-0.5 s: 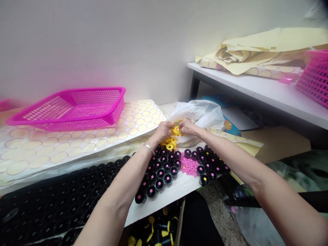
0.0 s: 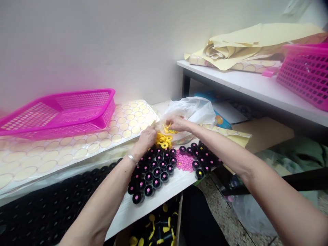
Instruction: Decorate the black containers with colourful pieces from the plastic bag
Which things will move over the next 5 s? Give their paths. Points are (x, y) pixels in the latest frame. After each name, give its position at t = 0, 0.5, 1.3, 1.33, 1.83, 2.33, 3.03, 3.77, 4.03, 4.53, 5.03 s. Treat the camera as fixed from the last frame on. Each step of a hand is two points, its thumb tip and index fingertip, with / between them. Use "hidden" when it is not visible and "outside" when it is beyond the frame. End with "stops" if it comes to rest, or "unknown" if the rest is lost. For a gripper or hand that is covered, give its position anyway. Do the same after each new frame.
round black container: (182, 150) (179, 149) (174, 147) (173, 147) (162, 133) (160, 138) (170, 124) (170, 124) (138, 159) (126, 208) (121, 209)
left hand: (153, 134)/(155, 134) (157, 142)/(159, 141) (174, 159)/(175, 153) (175, 157)/(176, 151) (167, 137)/(167, 132) (165, 143)/(165, 136) (175, 129)/(173, 124) (174, 130)/(173, 124) (142, 163)/(140, 152) (128, 212)/(125, 203) (126, 213)/(121, 203)
right hand: (171, 128)/(167, 128) (182, 153)/(178, 149) (174, 150)/(175, 147) (172, 150)/(173, 148) (180, 122)/(178, 122) (176, 124)/(176, 126) (175, 123)/(173, 123) (176, 121)/(176, 121) (179, 122)/(180, 121) (183, 122)/(182, 123) (180, 126)/(179, 127)

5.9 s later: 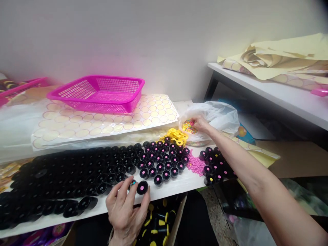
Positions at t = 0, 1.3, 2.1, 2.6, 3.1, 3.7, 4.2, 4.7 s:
small pink scoop: (192, 123) hidden (194, 122) (197, 124) (196, 123) (195, 121) (198, 120) hidden
round black container: (142, 187) (190, 121) (156, 138) (119, 196) (118, 188) stops
round black container: (158, 180) (158, 180) (158, 180) (158, 180) (158, 180) (158, 178) (192, 123) (196, 121)
left hand: (146, 187)/(140, 184) (194, 127)/(194, 123) (163, 145)/(162, 135) (126, 198)/(121, 189) (140, 197)/(139, 191) (159, 179)/(156, 171) (193, 126)/(194, 117) (198, 126)/(198, 121)
right hand: (194, 126)/(193, 126) (193, 122)/(193, 124) (193, 126)/(194, 122) (198, 128)/(197, 128) (196, 130)/(194, 129) (195, 124)/(195, 122) (198, 122)/(194, 122) (200, 121)/(198, 123)

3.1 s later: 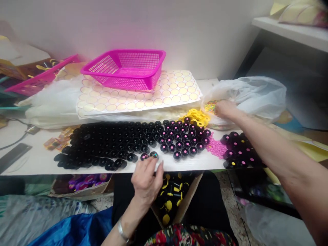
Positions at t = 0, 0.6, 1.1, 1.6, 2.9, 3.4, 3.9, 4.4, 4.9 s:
small pink scoop: (221, 103) (221, 101) (227, 99) hidden (162, 180) (153, 163) (205, 135) (212, 116) (217, 103)
round black container: (177, 155) (177, 152) (218, 102) (223, 100) (144, 172) (144, 165) (145, 163) stops
round black container: (185, 153) (185, 153) (185, 153) (185, 153) (185, 153) (185, 153) (182, 147) (179, 140) (176, 132)
left hand: (160, 166)/(159, 161) (178, 153)/(176, 146) (219, 105)/(221, 95) (224, 107)/(224, 100) (148, 173)/(145, 169) (148, 167)/(143, 160) (162, 158)/(161, 151) (164, 150)/(163, 146) (180, 134)/(177, 127)
right hand: (218, 112)/(216, 111) (219, 104)/(221, 102) (226, 100)/(220, 101) (228, 100)/(224, 103) (165, 181)/(162, 184) (154, 166)/(151, 167) (205, 138)/(202, 135) unknown

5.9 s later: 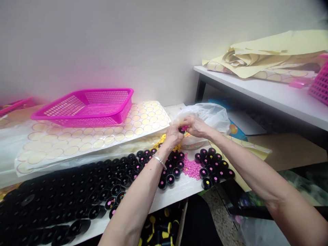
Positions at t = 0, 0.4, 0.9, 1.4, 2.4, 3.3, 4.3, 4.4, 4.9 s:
small pink scoop: (185, 128) (187, 131) (189, 136) (195, 131) hidden hidden (192, 127) stops
round black container: (182, 129) (181, 130) (139, 181) (126, 205) (120, 209) stops
round black container: hidden hidden hidden (150, 185) (146, 177) (186, 124) (136, 174) (134, 192) (132, 193)
left hand: (183, 134)/(185, 130) (184, 136)/(185, 132) (150, 175)/(154, 165) (134, 199)/(141, 191) (150, 185)/(152, 183) (188, 128)/(189, 120) (141, 177)/(141, 167) (138, 193)/(139, 184) (132, 211)/(135, 203)
right hand: (186, 129)/(182, 130) (184, 128)/(181, 130) (187, 138)/(187, 136) (194, 132)/(193, 130) (187, 134)/(186, 134) unknown

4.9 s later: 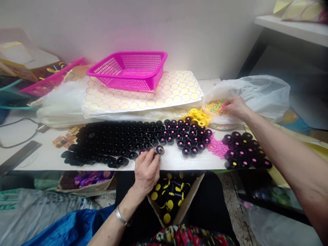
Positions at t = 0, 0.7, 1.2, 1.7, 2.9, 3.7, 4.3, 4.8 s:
small pink scoop: (224, 106) (219, 103) (221, 99) (197, 115) (217, 105) (216, 108) stops
round black container: hidden hidden (173, 135) (186, 121) (172, 126) (168, 147) stops
left hand: (158, 162)/(161, 157) (170, 139)/(169, 140) (172, 138)/(172, 138) (186, 126)/(191, 122) (175, 135)/(177, 126) (164, 140)/(165, 136) (159, 145)/(164, 139) (162, 145)/(161, 143)
right hand: (223, 109)/(223, 109) (215, 108)/(216, 106) (218, 102)/(221, 101) (198, 119)/(196, 119) (213, 110)/(213, 107) (218, 112)/(216, 110) (215, 111)/(216, 111) (215, 108)/(213, 105)

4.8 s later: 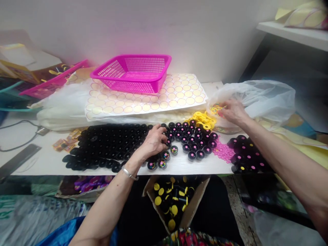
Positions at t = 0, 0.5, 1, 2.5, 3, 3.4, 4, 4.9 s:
round black container: (192, 156) (192, 156) (176, 154) (173, 217) (184, 212) (190, 201) (195, 185) (179, 176)
left hand: (167, 148)/(166, 146) (167, 145)/(168, 145) (172, 163)/(172, 167) (157, 240)/(165, 220) (175, 225)/(180, 215) (183, 204)/(186, 204) (197, 206)/(195, 184) (183, 185)/(178, 171)
right hand: (220, 111)/(218, 108) (196, 125)/(192, 124) (171, 167)/(169, 155) outside outside/(173, 242) (189, 242)/(189, 214) (192, 209)/(193, 196) (219, 114)/(218, 114)

